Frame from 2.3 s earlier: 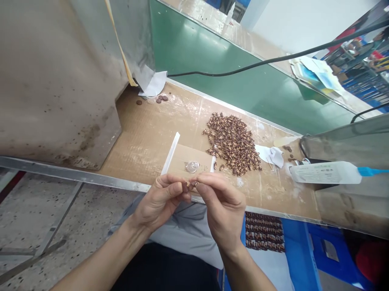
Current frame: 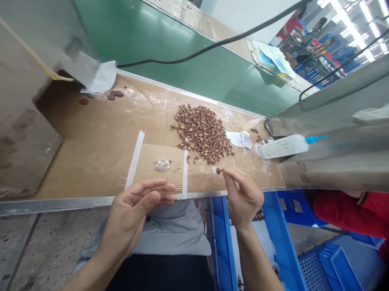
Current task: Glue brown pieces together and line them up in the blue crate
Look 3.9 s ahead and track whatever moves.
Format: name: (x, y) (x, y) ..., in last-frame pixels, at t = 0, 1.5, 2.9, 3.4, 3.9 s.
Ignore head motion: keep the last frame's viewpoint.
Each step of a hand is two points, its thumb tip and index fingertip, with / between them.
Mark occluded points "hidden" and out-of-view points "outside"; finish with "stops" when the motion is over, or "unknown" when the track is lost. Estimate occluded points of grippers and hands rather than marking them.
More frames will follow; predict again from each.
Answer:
brown oval base piece: (218, 171) (224, 230) hidden hidden hidden
small brown and gold figure: (221, 171) (227, 229) hidden hidden hidden
left hand: (162, 191)/(167, 182) (221, 235)/(229, 239) unknown
right hand: (223, 177)/(220, 173) (230, 232)/(241, 231) (226, 227)/(226, 227) (228, 232)/(224, 228) (252, 227)/(246, 225)

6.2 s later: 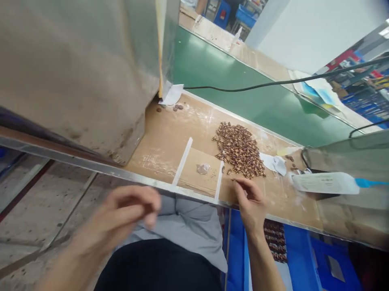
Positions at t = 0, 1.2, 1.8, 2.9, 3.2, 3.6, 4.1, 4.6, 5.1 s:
brown oval base piece: hidden (182, 179) (183, 179) (185, 180) (191, 182) (198, 185) stops
small brown and gold figure: hidden (205, 168) (205, 167) (203, 164) (219, 167) (210, 182) (205, 183) stops
right hand: (236, 183)/(235, 180) (213, 170)/(205, 168) (213, 170)/(205, 167) (212, 166)/(204, 164) (224, 172)/(223, 167) (213, 184)/(214, 179) (208, 185)/(211, 180) (206, 185)/(209, 180) (207, 187)/(207, 184)

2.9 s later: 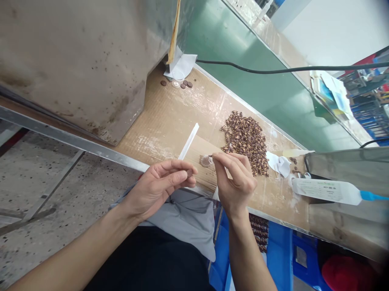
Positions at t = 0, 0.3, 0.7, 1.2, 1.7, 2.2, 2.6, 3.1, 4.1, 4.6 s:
brown oval base piece: (189, 173) (195, 176) (204, 181) (205, 181) (204, 180) (206, 181) (208, 181) (212, 183) (241, 175) (243, 176)
small brown and gold figure: (211, 156) (233, 163) (220, 179) (214, 180) (211, 180) (212, 181) (213, 183) (216, 184) (243, 177) (245, 177)
left hand: (190, 173)/(193, 167) (196, 174)/(198, 172) (204, 177)/(204, 179) (206, 177)/(205, 176) (205, 177)/(204, 175) (208, 179)/(204, 177) (213, 177)/(208, 177) (215, 179)/(209, 178) (219, 184)/(216, 183) (219, 186)/(217, 184)
right hand: (220, 160)/(212, 156) (237, 169)/(239, 165) (222, 182)/(227, 178) (216, 182)/(222, 178) (214, 183)/(219, 178) (214, 185)/(219, 183) (216, 186)/(220, 184) (219, 188)/(224, 186) (248, 181)/(242, 176) (251, 183)/(246, 178)

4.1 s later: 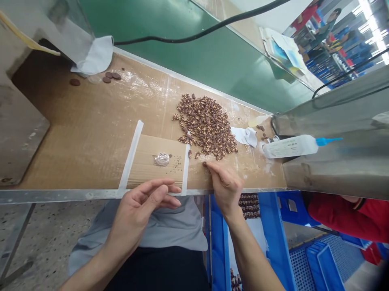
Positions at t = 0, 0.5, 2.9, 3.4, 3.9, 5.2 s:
right hand: (213, 168)/(205, 164) (215, 168)/(207, 166) (223, 223)/(222, 223) (224, 225)/(223, 225) (227, 229)/(222, 227) unknown

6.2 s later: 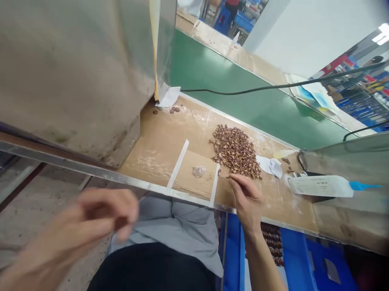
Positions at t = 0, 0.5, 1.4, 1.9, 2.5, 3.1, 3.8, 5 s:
brown oval base piece: hidden (182, 185) (180, 183) (182, 183) (188, 182) (191, 186) (192, 186) (195, 186)
small brown and gold figure: (228, 176) (209, 171) (204, 171) (203, 170) (212, 169) (213, 173) (199, 184) (199, 186)
left hand: (141, 212)/(145, 214) (179, 187)/(182, 180) (179, 184)/(182, 179) (181, 183)/(184, 179) (187, 182)/(190, 179) (191, 184)/(193, 182) (192, 184)/(192, 183) (195, 183)/(196, 183)
right hand: (233, 181)/(230, 177) (214, 173)/(210, 170) (209, 173)/(201, 170) (210, 173)/(201, 170) (218, 173)/(212, 170) (219, 176)/(216, 173) (203, 186)/(202, 181) (204, 188)/(202, 185)

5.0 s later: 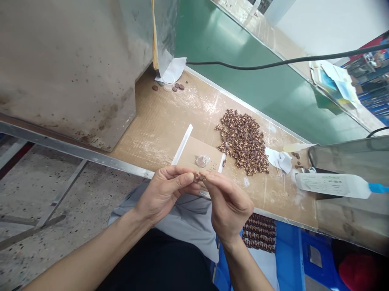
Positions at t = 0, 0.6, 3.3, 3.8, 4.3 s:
right hand: (207, 181)/(205, 179) (208, 184)/(207, 180) (234, 240)/(234, 240) unknown

